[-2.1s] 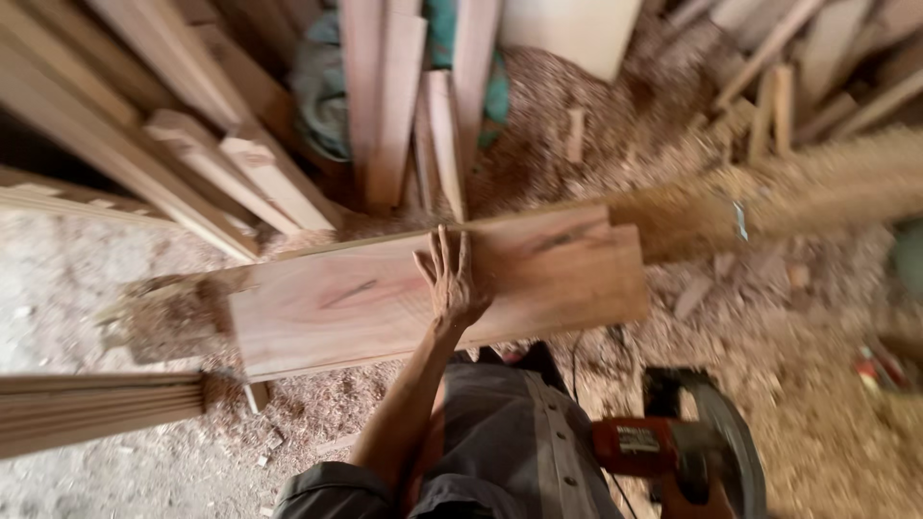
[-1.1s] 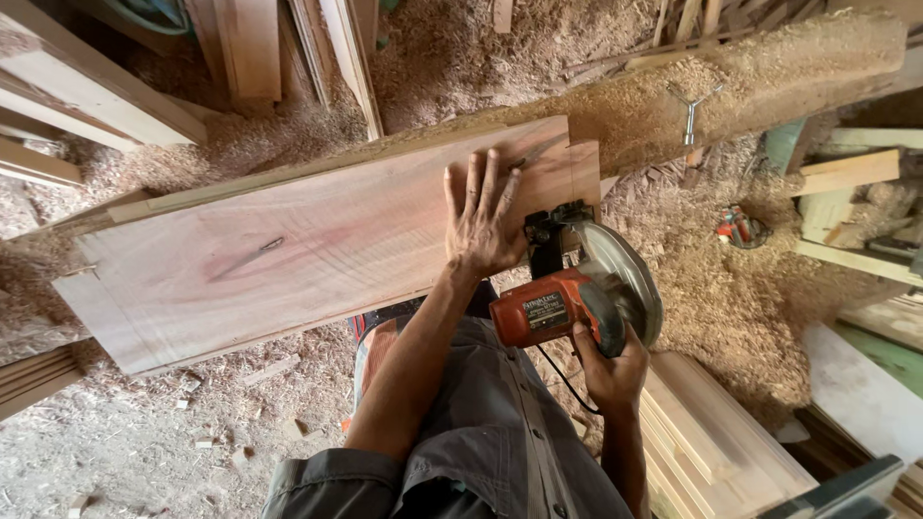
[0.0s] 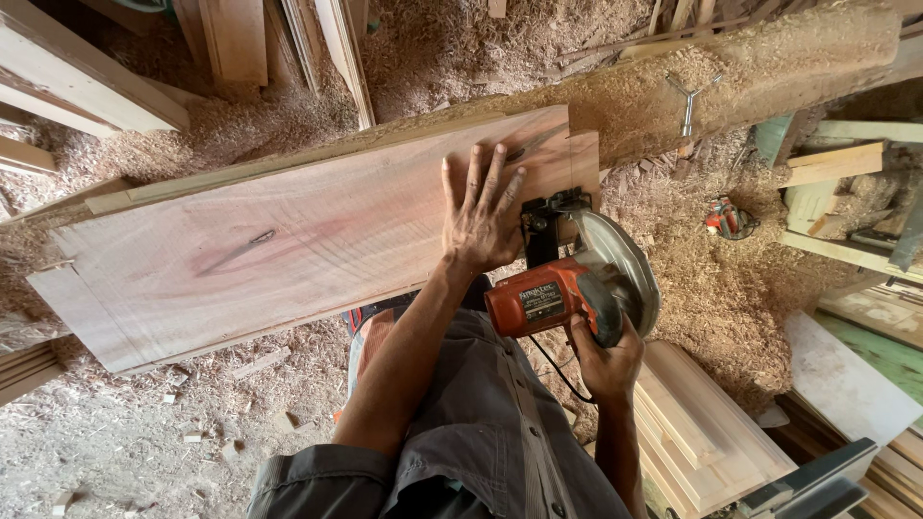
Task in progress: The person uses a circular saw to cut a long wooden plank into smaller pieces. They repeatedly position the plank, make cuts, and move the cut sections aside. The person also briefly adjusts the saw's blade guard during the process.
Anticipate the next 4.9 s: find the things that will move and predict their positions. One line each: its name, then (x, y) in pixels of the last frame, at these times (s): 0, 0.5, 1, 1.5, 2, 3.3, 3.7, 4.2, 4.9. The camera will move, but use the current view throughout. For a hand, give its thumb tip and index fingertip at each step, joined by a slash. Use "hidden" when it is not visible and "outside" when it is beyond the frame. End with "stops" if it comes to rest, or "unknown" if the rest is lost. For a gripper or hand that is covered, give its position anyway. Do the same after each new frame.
red circular saw: (577, 281) (574, 280) (573, 270) (574, 259) (574, 247) (570, 200) (570, 195) (564, 175) (617, 352)
wide plank with dark knots: (312, 241) (310, 240) (309, 241) (317, 243) (318, 246) (317, 254) (316, 259) (318, 251) (352, 247)
left hand: (522, 228)/(520, 168) (517, 233)/(520, 172) (519, 232)/(520, 174) (508, 225)/(519, 176) (502, 220)/(515, 176) (546, 259)/(537, 200) (546, 257)/(539, 208) (532, 233)/(547, 207) (508, 212)/(506, 171)
right hand: (578, 320)/(581, 313) (574, 316)/(580, 310) (572, 308)/(577, 305) (573, 296)/(580, 291) (573, 286)/(580, 281) (570, 242)/(578, 239) (568, 236)/(578, 231) (564, 214)/(578, 204) (607, 384)/(625, 377)

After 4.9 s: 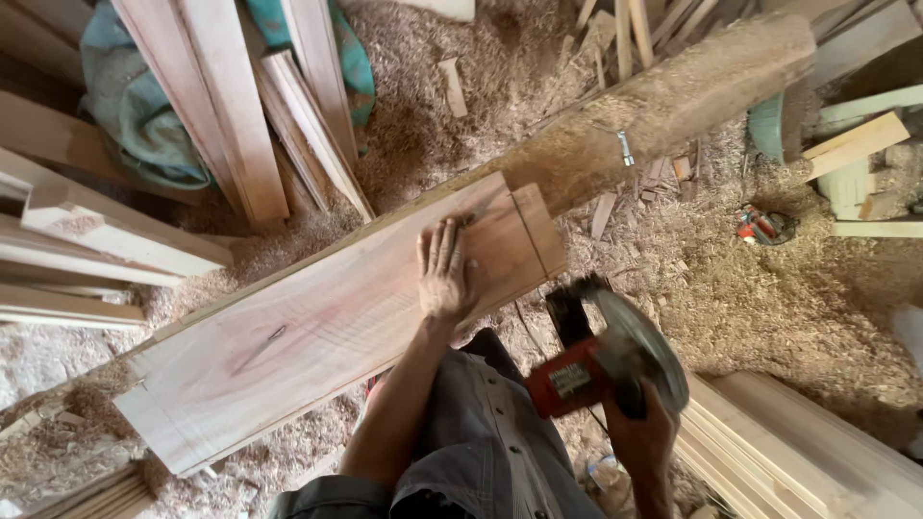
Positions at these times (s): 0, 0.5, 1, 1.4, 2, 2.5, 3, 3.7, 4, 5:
red circular saw: (609, 358) (653, 388) (641, 368) (637, 352) (643, 365) (624, 364) (605, 352) (593, 340) (557, 320) (542, 308)
wide plank with dark knots: (343, 321) (345, 326) (364, 326) (359, 320) (340, 322) (418, 319) (491, 298) hidden hidden hidden
wide pale plank with grooved edge: (524, 215) (524, 215) (524, 215) (524, 215) (342, 339) (322, 258) (352, 302) (344, 322) (342, 319) (343, 335)
small wooden offcut strip: (539, 228) (466, 106) (416, 130) stops
left hand: (469, 258)/(455, 226) (478, 171)/(464, 145) (391, 327)/(427, 296) (379, 341)/(437, 313) (328, 333)/(322, 300) (312, 197)/(284, 214) (397, 242)/(365, 233) (406, 259)/(373, 243) (461, 261)/(433, 223) (481, 275)/(461, 225)
right hand: (607, 391)/(625, 380) (626, 427)/(642, 396) (626, 405)/(629, 380) (627, 397)/(627, 367) (617, 406)/(624, 374) (589, 411)/(602, 374) (574, 404)/(588, 363) (589, 377)/(603, 356) (562, 350)/(572, 333) (550, 349)/(556, 341)

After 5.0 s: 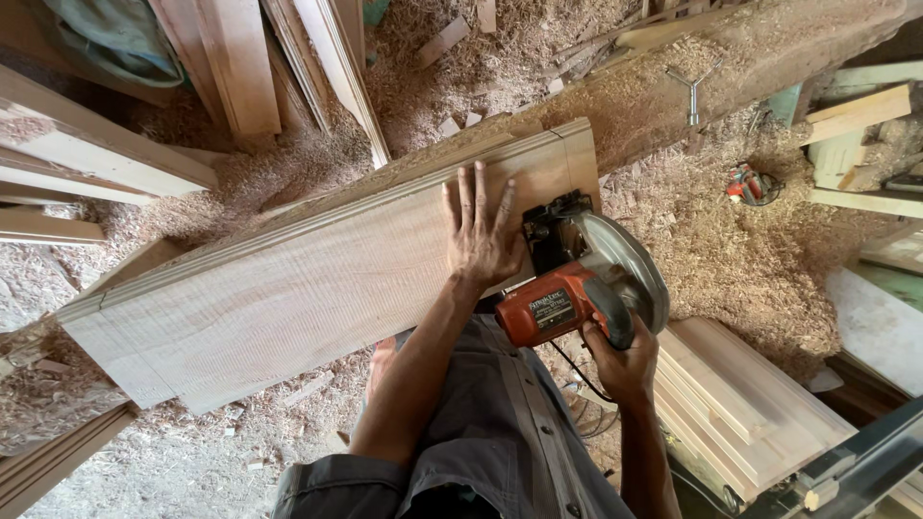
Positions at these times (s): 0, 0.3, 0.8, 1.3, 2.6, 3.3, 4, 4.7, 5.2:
red circular saw: (584, 281) (584, 278) (583, 278) (582, 278) (577, 264) (575, 253) (571, 228) (570, 207) (566, 200)
wide pale plank with grooved edge: (343, 277) (342, 274) (340, 275) (343, 270) (345, 275) (344, 279) (342, 283) (338, 284) (335, 294)
left hand: (518, 234)/(508, 177) (519, 234)/(510, 176) (517, 235)/(510, 177) (516, 236)/(511, 178) (518, 232)/(513, 184) (519, 238)/(509, 191) (517, 232)/(509, 188) (519, 238)/(510, 194) (557, 259)/(547, 218)
right hand: (589, 326)/(595, 317) (587, 322)/(595, 316) (600, 324)/(597, 313) (622, 313)/(592, 315) (582, 310)/(592, 298) (580, 299)/(590, 289) (575, 273)/(584, 266) (572, 256)/(585, 243) (570, 250)/(583, 236)

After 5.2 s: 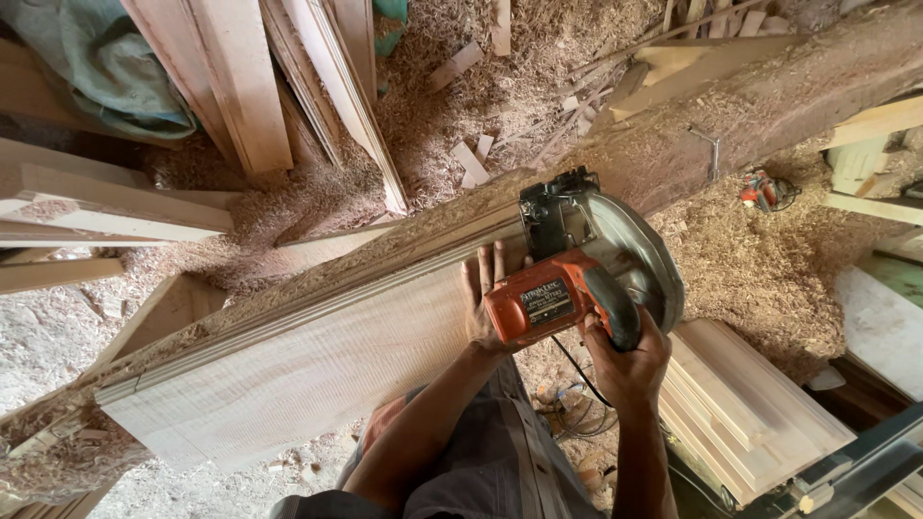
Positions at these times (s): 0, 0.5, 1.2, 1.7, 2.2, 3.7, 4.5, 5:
red circular saw: (587, 271) (586, 266) (589, 233) (658, 404) (668, 399) (639, 346) (585, 319) (574, 289)
wide pale plank with grooved edge: (350, 340) (347, 348) (334, 361) (381, 345) (368, 324) (349, 295) (367, 308) (397, 334)
left hand: (575, 318)/(565, 274) (572, 324)/(572, 285) (512, 287)/(509, 248) (522, 237)/(517, 211) (553, 151)/(539, 151) (424, 242)/(378, 203) (451, 253)/(435, 220) (467, 230)/(475, 194)
right hand: (590, 324)/(604, 311) (587, 320)/(602, 308) (585, 285)/(601, 269) (639, 428)/(662, 406) (616, 433)/(638, 402) (621, 383)/(632, 362) (534, 381)/(564, 336) (532, 358)/(544, 313)

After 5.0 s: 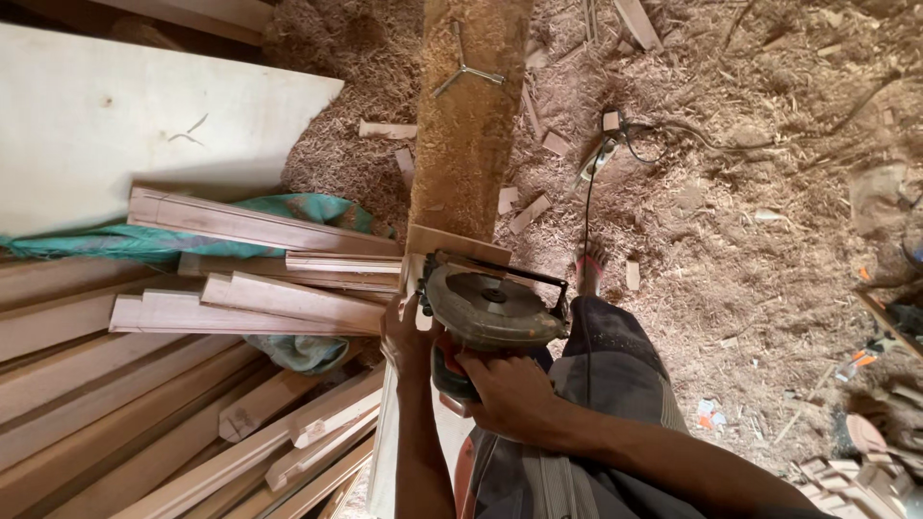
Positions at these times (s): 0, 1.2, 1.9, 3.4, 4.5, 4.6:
red circular saw: (483, 314) (446, 305) (396, 295) (705, 270) (703, 235) (704, 234)
wide pale plank with grooved edge: (433, 418) (430, 440) (431, 432) (455, 399) outside (403, 473)
left hand: (440, 312)/(416, 294) (394, 319)/(375, 292) (367, 297)/(342, 283) (433, 415)/(434, 439) outside outside
right hand: (464, 400)/(460, 359) (411, 392)/(416, 353) (369, 381)/(369, 343) (672, 339)/(673, 287) (703, 282)/(698, 245) (706, 284)/(701, 244)

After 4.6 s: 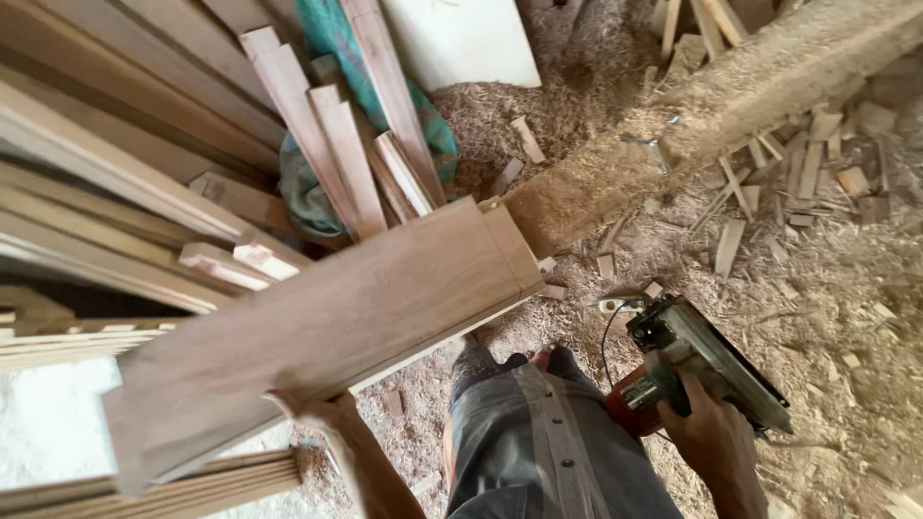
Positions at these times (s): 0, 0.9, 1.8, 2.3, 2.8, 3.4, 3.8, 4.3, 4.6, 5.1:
red circular saw: (692, 369) (622, 350) (541, 298) (544, 289) (542, 285) (550, 287) (548, 283) (534, 272) (531, 268) (522, 255)
wide pale plank with grooved edge: (325, 339) (396, 327) (391, 338) (391, 336) (391, 338) (397, 340) (399, 341) (402, 344) stops
left hand: (264, 396)/(289, 376) (466, 288)/(462, 272) (496, 277)/(462, 237) (496, 267)/(458, 237) (494, 271)/(464, 236) (498, 274)/(478, 238) (500, 276)/(481, 240) (502, 273)/(486, 241) (511, 272)/(486, 241) (503, 275)/(488, 245)
right hand: (666, 401)/(682, 376) (624, 385)/(632, 367) (545, 327)/(551, 311) (555, 323)/(559, 309) (556, 322)/(559, 310) (564, 322)/(568, 313) (563, 320)/(568, 311) (550, 308)/(552, 301) (547, 303)/(549, 293) (538, 290)/(539, 279)

